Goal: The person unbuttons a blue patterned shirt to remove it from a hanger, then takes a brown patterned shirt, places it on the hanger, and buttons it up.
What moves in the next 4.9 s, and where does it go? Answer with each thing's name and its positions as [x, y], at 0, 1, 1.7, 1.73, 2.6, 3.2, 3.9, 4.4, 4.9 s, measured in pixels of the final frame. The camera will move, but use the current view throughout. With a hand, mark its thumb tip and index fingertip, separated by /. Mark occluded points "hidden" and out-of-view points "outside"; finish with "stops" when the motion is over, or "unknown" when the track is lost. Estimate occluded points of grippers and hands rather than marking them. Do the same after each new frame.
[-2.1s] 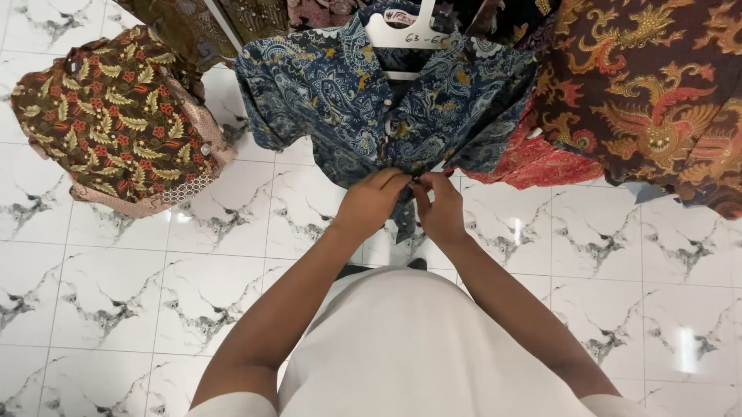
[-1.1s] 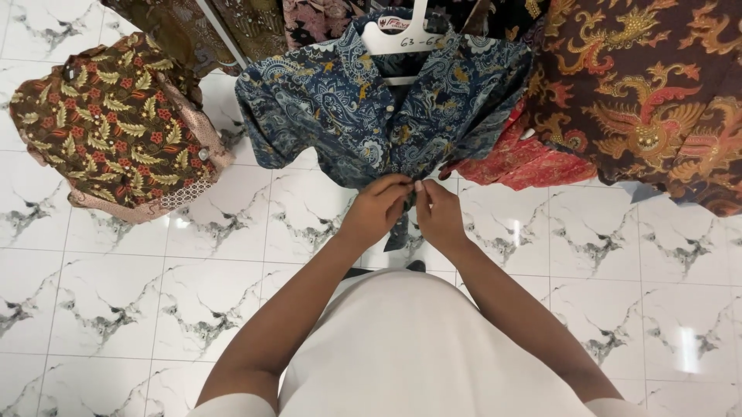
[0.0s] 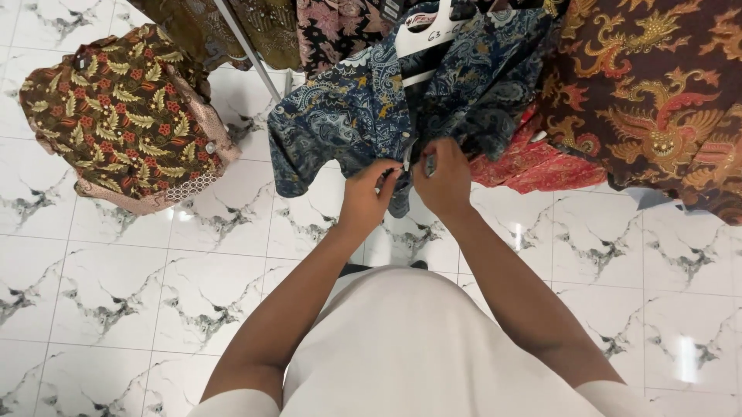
left hand: [396, 173]/[401, 165] [400, 168]/[407, 161] [416, 169]/[422, 162] [416, 169]/[422, 161] [413, 160]/[415, 147] [426, 160]/[440, 146] [424, 161]/[432, 150] [423, 161]/[422, 161] [422, 163]/[429, 160]
right hand: [424, 158]/[429, 154] [445, 154]/[459, 150] [431, 167]/[429, 165] [431, 167]/[429, 165] [419, 166]/[426, 167] [435, 156]/[441, 153] [438, 167]/[426, 168] [432, 162]/[424, 167] [433, 162]/[427, 170]

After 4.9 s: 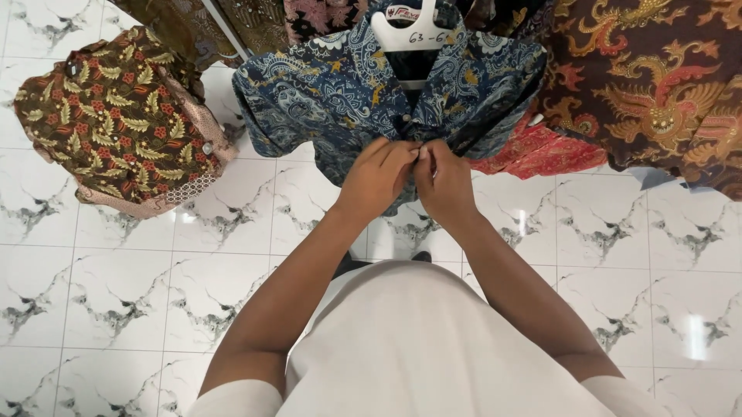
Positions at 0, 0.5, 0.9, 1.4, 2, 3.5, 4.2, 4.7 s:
blue paisley shirt: [397, 112] [395, 112] [396, 108] [384, 96] [399, 94] [405, 112] stops
left hand: [414, 154]/[421, 151] [415, 154]/[416, 153] [416, 159]/[420, 158] [420, 148]/[420, 141] [367, 84]/[376, 91] [450, 101]/[444, 122] [447, 104]/[436, 101] [433, 106]/[438, 101]
right hand: [426, 152]/[421, 160] [432, 151]/[425, 164] [407, 130]/[424, 143] [445, 120]/[445, 129] [457, 123]/[455, 135] [450, 117]/[453, 122] [450, 116]/[456, 121] [454, 116]/[454, 114]

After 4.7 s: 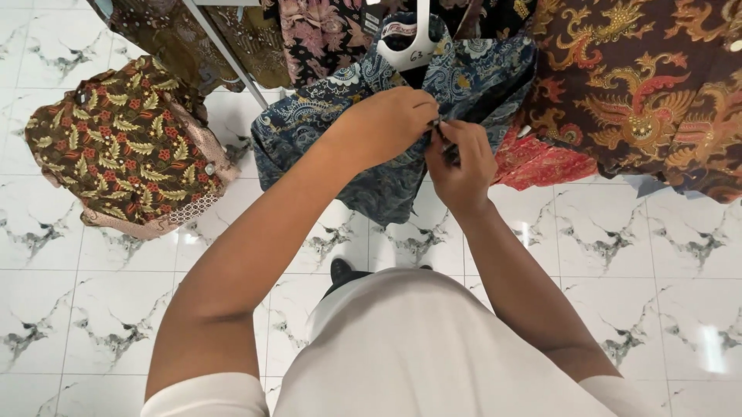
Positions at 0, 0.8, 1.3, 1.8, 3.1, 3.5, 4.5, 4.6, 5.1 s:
blue paisley shirt: [397, 125] [400, 122] [402, 120] [400, 121] [387, 112] [382, 124] [363, 121] [356, 122] [351, 117]
left hand: [422, 121]/[427, 116] [433, 125]/[426, 118] [431, 130]/[432, 118] [420, 134]/[430, 115] [309, 62]/[272, 92] [240, 104]/[223, 107] [196, 214]/[206, 200] [200, 223]/[208, 209] [275, 266]/[290, 239]
right hand: [440, 129]/[440, 127] [447, 129]/[448, 131] [447, 134]/[445, 128] [432, 136]/[428, 137] [447, 65]/[459, 52] [487, 80]/[504, 57] [496, 209]/[496, 208] [448, 211]/[449, 209] [312, 196]/[308, 220]

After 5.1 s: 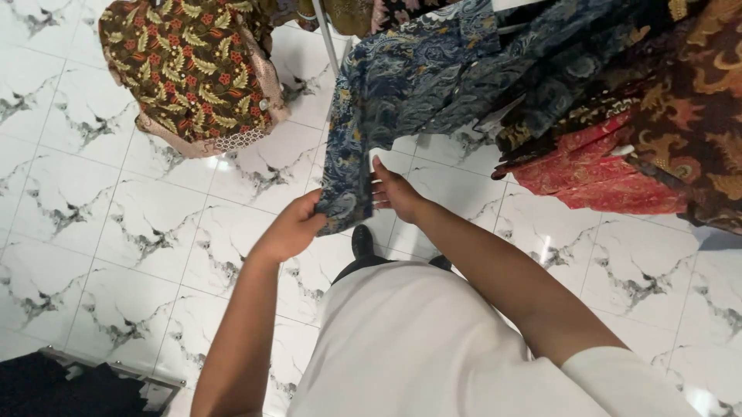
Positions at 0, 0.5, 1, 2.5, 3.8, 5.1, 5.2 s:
blue paisley shirt: [446, 83] [439, 87] [437, 89] [457, 80] [530, 102] [497, 103] [495, 109]
left hand: [325, 218]/[346, 196] [302, 190]/[304, 188] [301, 184]/[307, 197] [346, 176]/[352, 172] [644, 190]/[623, 196] [639, 253]/[664, 234] [577, 243]/[604, 240]
right hand: [375, 156]/[361, 180] [381, 162]/[373, 177] [365, 157]/[369, 166] [602, 118]/[607, 112] [642, 220]/[636, 217] [518, 199]/[540, 190] [502, 207]/[521, 199]

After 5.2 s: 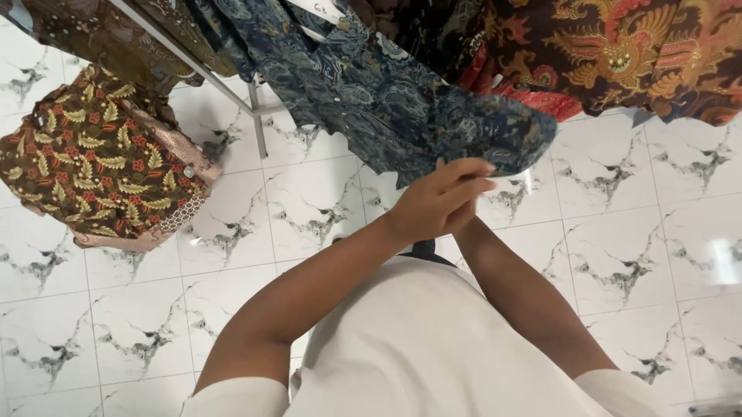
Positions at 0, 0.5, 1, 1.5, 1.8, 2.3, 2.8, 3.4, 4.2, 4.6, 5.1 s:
blue paisley shirt: [377, 93] [395, 130] [433, 153] [405, 137] [377, 137] [369, 140] [356, 135] [366, 135] [344, 118] [347, 114] [368, 135]
left hand: [475, 193]/[492, 182] [327, 188]/[323, 188] [338, 165]/[353, 179] [285, 180]/[292, 190] [245, 212]/[258, 222] [215, 224]/[240, 240] [240, 235]/[242, 252] [251, 243]/[260, 261] [169, 209]/[192, 240] [219, 210]/[219, 249] [277, 247]/[276, 259]
right hand: [426, 178]/[440, 163] [451, 215]/[445, 222] [583, 218]/[515, 202] [565, 185]/[531, 165] [561, 159]/[550, 166] [540, 145]/[536, 155] [523, 150]/[517, 165] [505, 186]/[501, 197] [558, 104]/[559, 142] [553, 106]/[555, 146] [470, 188]/[484, 199]

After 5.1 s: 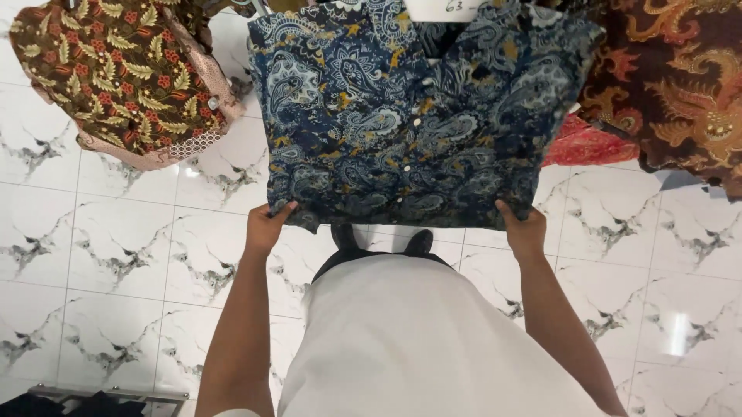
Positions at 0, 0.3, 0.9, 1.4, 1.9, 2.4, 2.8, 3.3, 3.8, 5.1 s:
blue paisley shirt: [415, 122] [411, 122] [417, 106] [404, 100] [403, 119] [415, 136] [413, 129] [403, 119] [408, 109] [416, 102]
left hand: [290, 206]/[286, 218] [284, 213]/[286, 217] [257, 163]/[270, 184] [222, 154]/[234, 181] [297, 224]/[289, 228] [307, 260]/[292, 257] [300, 259]/[297, 258] [253, 183]/[264, 188] [227, 146]/[237, 175] [294, 171]/[287, 162]
right hand: [498, 203]/[508, 218] [491, 220]/[490, 228] [582, 184]/[566, 198] [591, 176]/[575, 189] [484, 214]/[495, 221] [469, 268]/[481, 274] [477, 275]/[480, 280] [546, 202]/[537, 215] [610, 166]/[602, 202] [516, 180]/[517, 179]

